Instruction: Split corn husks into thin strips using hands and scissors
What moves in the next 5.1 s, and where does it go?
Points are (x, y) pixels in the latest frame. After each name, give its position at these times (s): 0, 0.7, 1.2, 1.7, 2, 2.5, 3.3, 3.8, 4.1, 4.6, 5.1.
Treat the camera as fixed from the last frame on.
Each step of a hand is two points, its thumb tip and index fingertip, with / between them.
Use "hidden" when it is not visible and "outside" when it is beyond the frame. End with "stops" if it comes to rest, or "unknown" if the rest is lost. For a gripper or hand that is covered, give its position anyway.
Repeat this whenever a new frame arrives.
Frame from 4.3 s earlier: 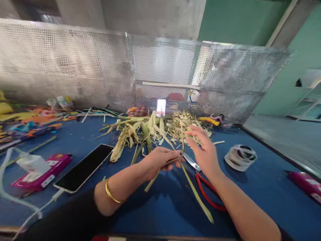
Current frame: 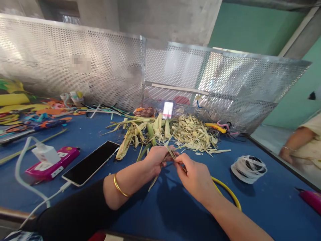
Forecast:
knotted bunch of thin corn husk strips: (171, 154) (169, 152) (179, 154) (180, 156) (183, 154) (180, 156) (178, 153) (180, 156) (180, 152) (186, 162) (189, 167)
right hand: (179, 163)/(177, 165) (172, 165)/(166, 162) (185, 151)/(184, 154) (184, 150)/(184, 154) (186, 147)/(187, 153) (183, 150)/(184, 155) (186, 148)/(184, 156) (197, 144)/(195, 151) (191, 150)/(192, 157) (185, 152)/(183, 157) (184, 155)/(186, 159)

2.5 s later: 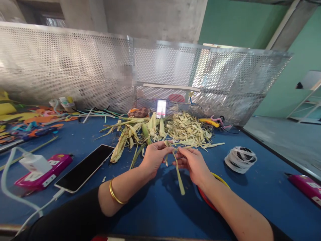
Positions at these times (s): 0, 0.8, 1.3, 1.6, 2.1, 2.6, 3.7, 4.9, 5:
knotted bunch of thin corn husk strips: (174, 153) (171, 151) (174, 153) (173, 150) (180, 159) (182, 164) (173, 154) (168, 156) (168, 157)
left hand: (176, 148)/(174, 145) (174, 146)/(173, 146) (175, 150)/(174, 150) (177, 150)/(172, 149) (181, 163)/(181, 161) (183, 168)/(182, 167) (178, 151)/(177, 153) (179, 150)/(173, 153) (179, 150)/(173, 153)
right hand: (176, 147)/(178, 152) (178, 145)/(178, 153) (188, 140)/(187, 147) (183, 146)/(185, 153) (178, 149)/(177, 154) (177, 152)/(179, 155) (183, 145)/(185, 150) (169, 163)/(166, 161) (169, 164)/(167, 162)

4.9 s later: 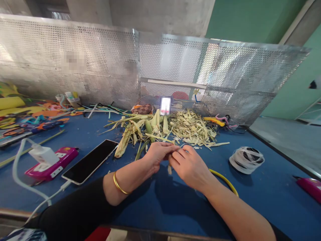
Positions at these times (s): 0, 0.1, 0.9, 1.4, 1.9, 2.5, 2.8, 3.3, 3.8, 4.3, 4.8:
knotted bunch of thin corn husk strips: (172, 153) (172, 154) (175, 151) (175, 151) (176, 146) (176, 147) (178, 147) (179, 156) (178, 157) (180, 159) (182, 156)
left hand: (184, 148)/(178, 150) (184, 147)/(177, 150) (181, 144)/(176, 148) (182, 142)/(178, 147) (180, 138)/(176, 146) (180, 143)/(177, 145) (181, 146)/(181, 147) (182, 154)/(184, 156) (181, 154)/(183, 155) (186, 158)/(183, 161) (178, 157)/(186, 156)
right hand: (173, 160)/(169, 158) (173, 161)/(170, 159) (171, 175)/(166, 169) (172, 168)/(167, 163) (187, 151)/(181, 141) (184, 148)/(180, 143) (186, 147)/(181, 144) (183, 149)/(183, 152) (182, 149)/(183, 153) (181, 150)/(177, 150) (184, 149)/(180, 150)

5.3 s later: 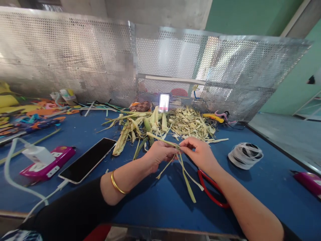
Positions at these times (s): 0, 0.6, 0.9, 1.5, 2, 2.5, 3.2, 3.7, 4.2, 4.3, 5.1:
knotted bunch of thin corn husk strips: (179, 151) (178, 150) (178, 150) (180, 151) (180, 158) (180, 156) (176, 154) (174, 153) (175, 150) stops
left hand: (179, 152)/(182, 152) (181, 148)/(179, 150) (180, 149)/(180, 150) (181, 149)/(184, 152) (179, 156)/(183, 158) (185, 156)/(185, 158) unknown
right hand: (182, 147)/(181, 149) (180, 144)/(182, 148) (180, 146)/(183, 150) (181, 146)/(178, 144) (182, 151)/(176, 155) (180, 147)/(183, 151) (181, 148)/(180, 148) (177, 148)/(181, 153) (178, 156)/(177, 163) (178, 155)/(177, 163) (180, 154)/(181, 162)

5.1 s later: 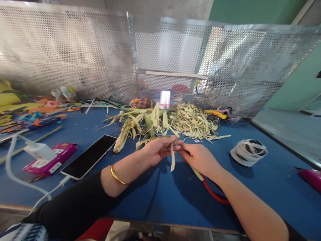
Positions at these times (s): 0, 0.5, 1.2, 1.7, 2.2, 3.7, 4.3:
knotted bunch of thin corn husk strips: (175, 146) (175, 143) (174, 164) (174, 145) (168, 144) (180, 146) (179, 147)
right hand: (181, 151)/(182, 158) (182, 148)/(185, 155) (173, 151)/(170, 150) (182, 150)/(180, 152) (169, 156)/(168, 151) (185, 142)/(179, 143) (182, 141)/(180, 147)

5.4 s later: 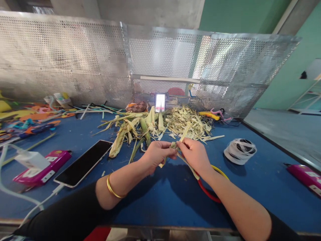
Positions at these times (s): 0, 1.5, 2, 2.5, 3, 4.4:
knotted bunch of thin corn husk strips: (175, 147) (174, 148) (178, 156) (183, 166) (184, 168) (168, 141)
left hand: (179, 152)/(180, 152) (175, 151)/(175, 149) (176, 160)/(179, 159) (185, 174)/(185, 174) (190, 174)/(184, 179) (172, 141)/(171, 141)
right hand: (178, 143)/(181, 152) (178, 148)/(181, 154) (175, 149)/(176, 152) (189, 133)/(191, 137) (189, 132)/(188, 136) (180, 148)/(173, 147)

